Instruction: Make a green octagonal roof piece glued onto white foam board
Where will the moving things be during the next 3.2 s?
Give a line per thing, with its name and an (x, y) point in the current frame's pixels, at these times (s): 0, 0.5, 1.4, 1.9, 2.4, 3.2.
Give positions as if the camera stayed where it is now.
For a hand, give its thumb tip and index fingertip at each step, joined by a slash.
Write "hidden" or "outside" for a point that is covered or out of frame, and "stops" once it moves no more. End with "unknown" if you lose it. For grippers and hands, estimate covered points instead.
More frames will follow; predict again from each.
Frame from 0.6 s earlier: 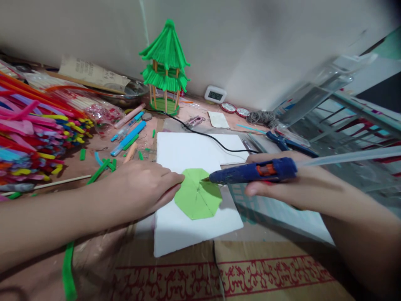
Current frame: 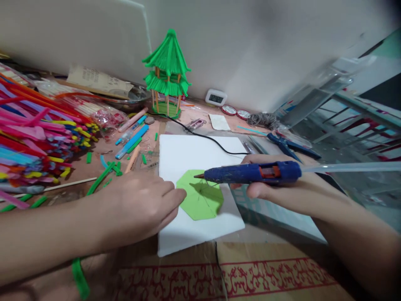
blue hot glue gun: (254, 174) (225, 176) (219, 175) (225, 176) (233, 176) (244, 180)
left hand: (172, 199)/(175, 200) (170, 211)/(183, 198) stops
right hand: (237, 195)/(243, 187) (212, 194)/(230, 187) (202, 190)/(228, 186) (209, 194)/(228, 187) (217, 195)/(231, 189) (231, 199)/(227, 187)

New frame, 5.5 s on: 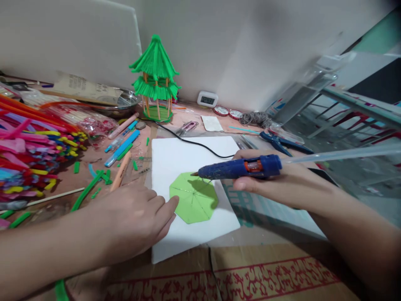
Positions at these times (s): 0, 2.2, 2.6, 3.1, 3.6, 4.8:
blue hot glue gun: (240, 169) (232, 177) (234, 177) (247, 178) hidden (249, 170)
right hand: (224, 182)/(236, 181) (217, 193)/(230, 187) (222, 194)/(230, 187) (234, 195)/(233, 189) unknown

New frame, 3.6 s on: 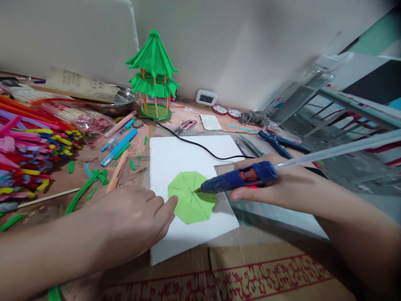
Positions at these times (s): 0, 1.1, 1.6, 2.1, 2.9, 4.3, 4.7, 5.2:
blue hot glue gun: hidden (249, 169) (251, 172) (254, 175) (222, 194) (227, 187) (224, 190) (230, 183)
left hand: (158, 213)/(170, 207) (163, 212)/(171, 205) (163, 212)/(170, 206) (161, 195)/(162, 201) (156, 195)/(169, 201) stops

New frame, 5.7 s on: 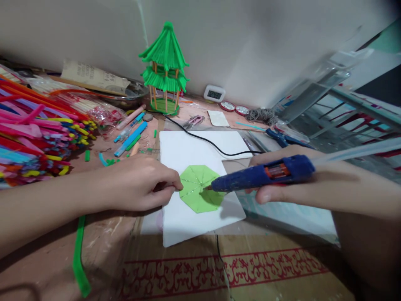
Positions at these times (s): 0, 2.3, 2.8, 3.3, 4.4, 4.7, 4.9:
blue hot glue gun: hidden hidden (251, 195) (252, 195) (264, 190) (300, 172) (304, 154)

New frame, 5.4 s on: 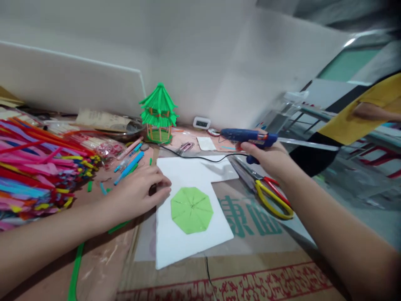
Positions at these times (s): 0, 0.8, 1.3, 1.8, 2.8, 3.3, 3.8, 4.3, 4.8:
blue hot glue gun: (247, 137) (219, 135) stops
green paper octagon: (192, 210) (192, 210) (192, 210) (197, 212) (198, 203) (208, 193) (200, 216) (203, 219) (202, 219)
left hand: (170, 188)/(170, 188) (173, 189)/(174, 192) (173, 194)/(176, 192) (181, 199)/(183, 198) (188, 191)/(185, 196) (190, 199)/(196, 195) (180, 231)/(190, 230) (190, 240)/(194, 223) (187, 238)/(190, 235)
right hand: (239, 144)/(240, 142) (220, 140)/(221, 138) (229, 166)/(230, 169) (219, 212)/(226, 219) (224, 194)/(229, 205) (230, 195)/(223, 196) (227, 235)/(220, 231) (226, 241)/(228, 247) (226, 241)/(220, 238)

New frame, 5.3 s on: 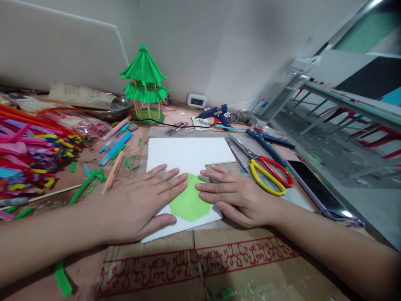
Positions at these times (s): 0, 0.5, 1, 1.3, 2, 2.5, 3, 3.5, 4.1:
left hand: (174, 219)/(188, 186) (176, 217)/(182, 188) (177, 217)/(184, 207) (177, 216)/(177, 211) (177, 217)/(170, 218) (173, 218)/(174, 212) (173, 228)/(188, 194) (171, 231)/(183, 186) (173, 233)/(188, 215)
right hand: (217, 207)/(198, 201) (212, 175)/(208, 174) (204, 219)/(188, 196) (206, 221)/(191, 201) (209, 236)/(194, 214) (208, 239)/(190, 218) (204, 208)/(190, 184) (205, 210)/(191, 186) (214, 256)/(196, 231)

